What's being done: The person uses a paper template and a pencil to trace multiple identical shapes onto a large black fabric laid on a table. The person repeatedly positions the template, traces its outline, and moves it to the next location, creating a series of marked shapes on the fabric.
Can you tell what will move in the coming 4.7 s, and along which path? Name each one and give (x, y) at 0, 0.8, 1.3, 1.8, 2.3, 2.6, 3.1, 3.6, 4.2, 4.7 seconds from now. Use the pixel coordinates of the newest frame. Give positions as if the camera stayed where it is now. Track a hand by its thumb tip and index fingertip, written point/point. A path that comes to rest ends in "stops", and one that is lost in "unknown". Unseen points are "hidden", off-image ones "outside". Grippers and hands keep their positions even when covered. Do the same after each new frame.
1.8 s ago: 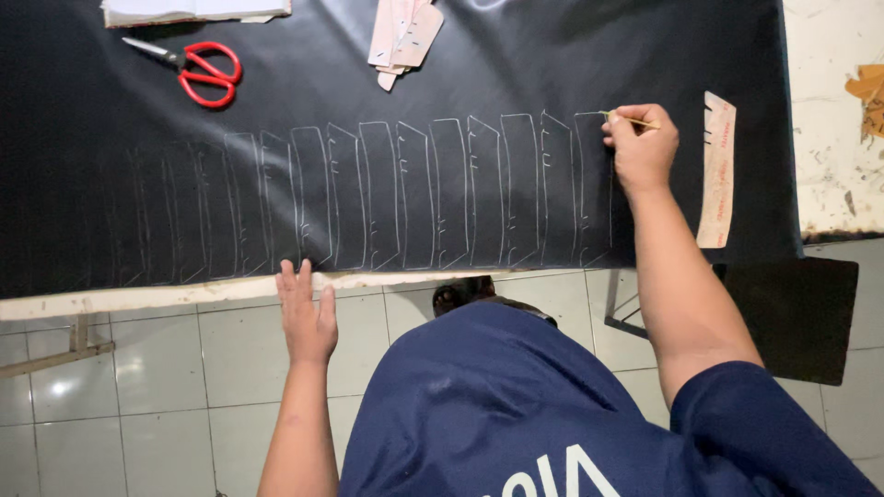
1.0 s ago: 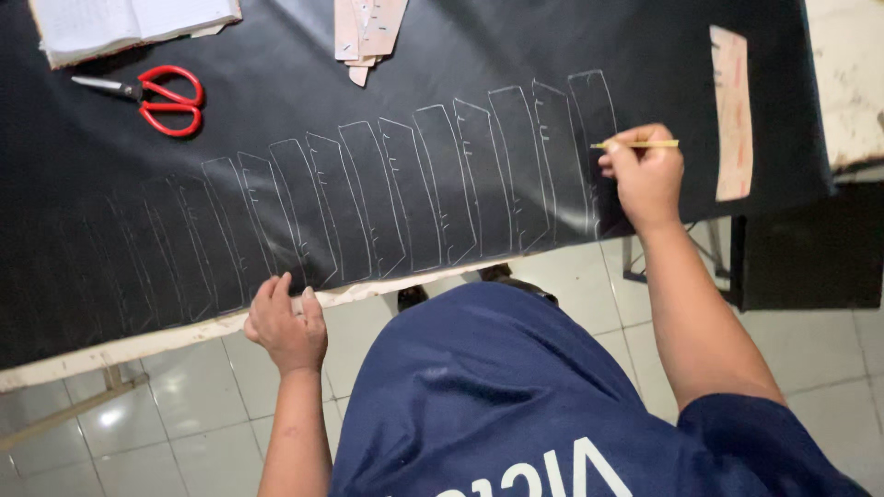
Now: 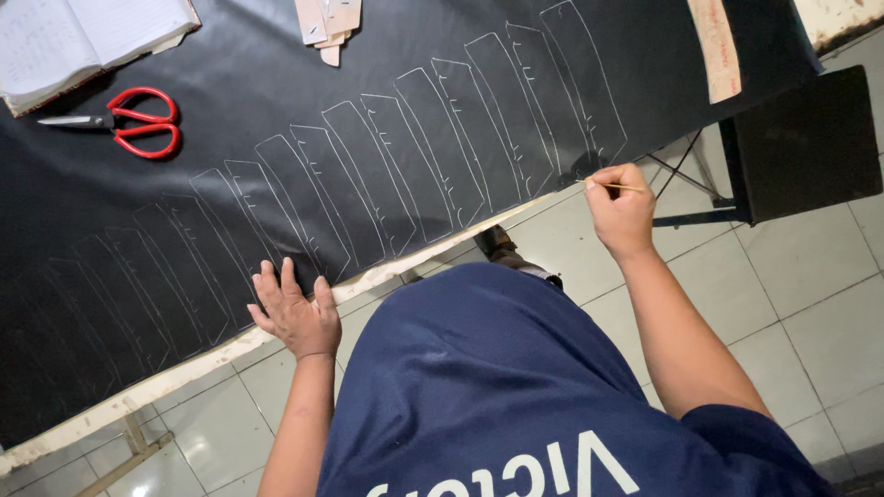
thin yellow pencil: (615, 185) (508, 36) (511, 42) (550, 125) (541, 198) (543, 207) (490, 121) (438, 69) (480, 178) (477, 215)
left hand: (323, 280)/(287, 260) (337, 285)/(287, 257) (338, 283)/(289, 256) (339, 285)/(290, 257) (339, 284)/(291, 258) (339, 284)/(292, 258) (345, 285)/(292, 257) stops
right hand: (592, 180)/(598, 180) (498, 28)/(490, 21) (504, 36)/(495, 29) (536, 124)/(540, 122) (526, 202)/(528, 195) (526, 209)/(528, 206) (478, 120)/(486, 118) (416, 60)/(423, 60) (465, 184)/(472, 180) (465, 222)/(467, 218)

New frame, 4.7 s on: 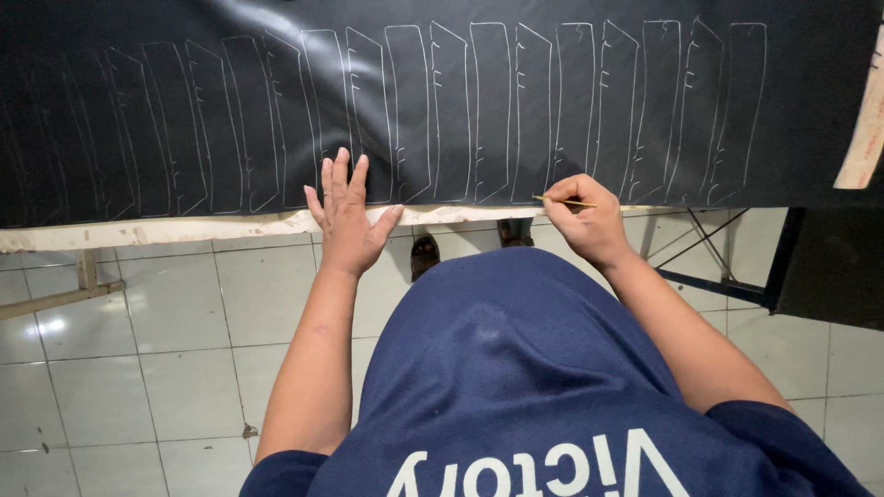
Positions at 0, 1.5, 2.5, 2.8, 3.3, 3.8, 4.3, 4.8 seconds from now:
thin yellow pencil: (565, 202) (552, 89) (518, 201) (496, 246) (487, 225) (476, 232) (435, 118) (415, 56)
left hand: (401, 210)/(362, 157) (354, 236)/(339, 194) (75, 141)/(36, 107) (73, 146)/(31, 106) (79, 145)/(40, 109) (79, 146)/(43, 110) (81, 145)/(40, 107) (76, 139)/(36, 104)
right hand: (549, 203)/(553, 200) (530, 80)/(539, 75) (506, 184)/(518, 187) (487, 225)/(496, 233) (477, 210)/(483, 215) (464, 218)/(468, 221) (421, 103)/(428, 105) (404, 34)/(408, 40)

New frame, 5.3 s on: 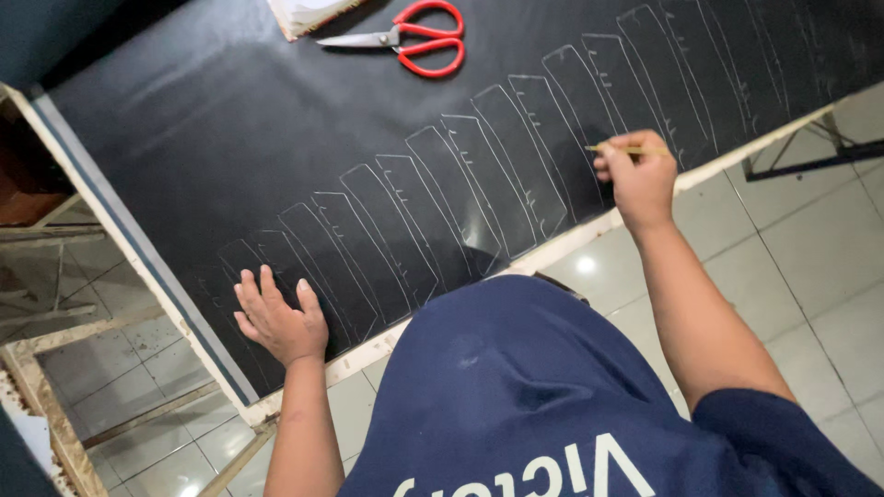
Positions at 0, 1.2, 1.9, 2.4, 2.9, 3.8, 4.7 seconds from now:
thin yellow pencil: (626, 149) (577, 162) (518, 101) (566, 223) (553, 256) (443, 146) (499, 285)
left hand: (305, 282)/(263, 266) (306, 281)/(262, 264) (303, 277)/(261, 260) (306, 280)/(264, 264) (309, 282)/(266, 265) (212, 271)/(167, 249) (225, 276)/(181, 255)
right hand: (609, 145)/(613, 143) (563, 159)/(563, 157) (501, 90)/(491, 84) (559, 218)/(548, 214) (546, 253)/(537, 246) (423, 130)/(416, 125) (492, 278)/(486, 269)

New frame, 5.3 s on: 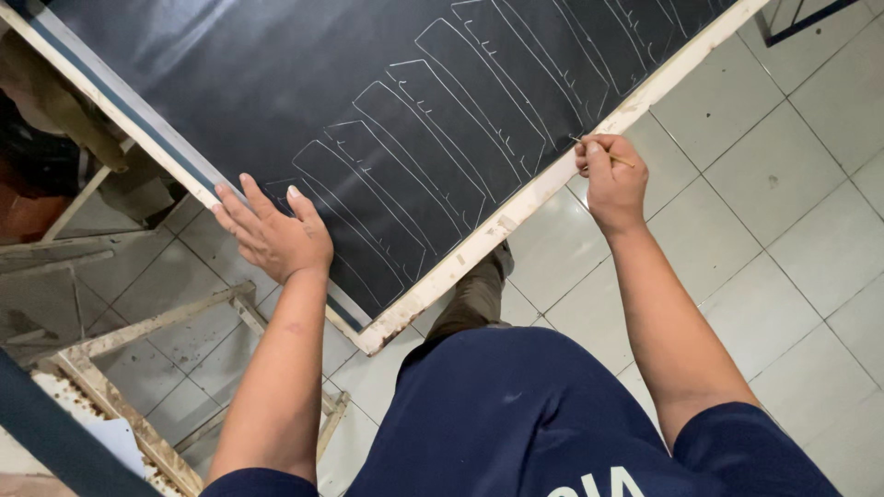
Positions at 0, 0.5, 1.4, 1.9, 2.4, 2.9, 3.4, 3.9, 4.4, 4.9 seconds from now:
thin yellow pencil: (602, 150) (514, 69) (492, 61) (549, 202) (553, 197) (403, 101) (431, 130) (491, 252) (499, 242) (356, 170)
left hand: (293, 193)/(241, 176) (298, 194)/(243, 177) (300, 194)/(245, 177) (300, 197)/(245, 180) (301, 197)/(245, 179) (303, 194)/(248, 177) (303, 194)/(247, 178) (304, 196)/(249, 181) (302, 195)/(250, 178) (275, 209)/(221, 189)
right hand: (592, 144)/(584, 144) (503, 60)/(490, 56) (484, 50)/(474, 54) (536, 197)/(529, 194) (538, 189)/(530, 191) (388, 97)/(377, 91) (422, 127)/(411, 133) (478, 251)/(471, 250) (482, 241)/(471, 245) (347, 172)/(335, 167)

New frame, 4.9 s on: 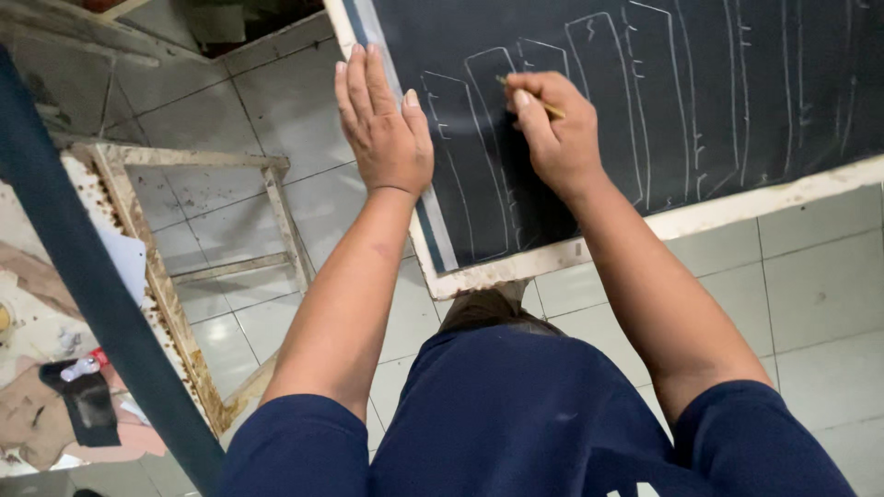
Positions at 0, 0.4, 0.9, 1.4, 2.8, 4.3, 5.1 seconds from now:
thin yellow pencil: (532, 98) (520, 74) (526, 229) (525, 267) (786, 173) outside hidden
left hand: (411, 98)/(369, 46) (411, 101)/(380, 50) (431, 99)/(384, 54) (432, 99)/(386, 66) (447, 72)/(391, 15) (529, 189)/(478, 173) (523, 188)/(475, 171)
right hand: (522, 95)/(509, 83) (511, 66)/(499, 57) (518, 229)/(509, 230) (514, 265)/(507, 260) (788, 183)/(769, 154) outside outside

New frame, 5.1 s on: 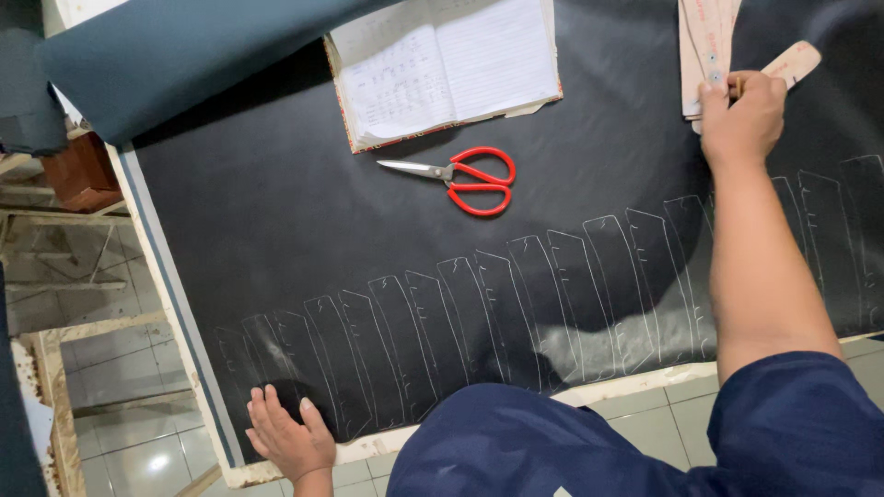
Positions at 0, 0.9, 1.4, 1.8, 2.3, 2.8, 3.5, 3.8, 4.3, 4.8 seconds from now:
thin yellow pencil: hidden (729, 143) (716, 122) (739, 101) (733, 97) (658, 139) (545, 204) (493, 233) (285, 268) (271, 289)
tapered paper template with angled end: (714, 39) (718, 53) (610, 75) (610, 75) (610, 75) (610, 75) hidden hidden hidden hidden
long tapered paper template with two holes: (692, 52) (692, 52) (692, 52) (702, 52) (699, 49) (652, 66) (623, 80) (431, 275) (299, 321) (228, 277)
left hand: (306, 402)/(267, 389) (307, 402)/(269, 388) (309, 401)/(269, 388) (308, 402)/(269, 389) (308, 402)/(269, 389) (309, 402)/(270, 389) (316, 394)/(277, 381) (320, 390)/(280, 377) (284, 418)/(276, 393) (231, 373)/(224, 357)
right hand: (715, 92)/(733, 86) (713, 115)/(721, 106) (688, 121)/(700, 109) (699, 105)/(737, 92) (696, 103)/(737, 85) (662, 126)/(671, 111) (651, 148)/(662, 145) (466, 241)/(467, 225) (265, 281)/(267, 269) (270, 314)/(262, 279)

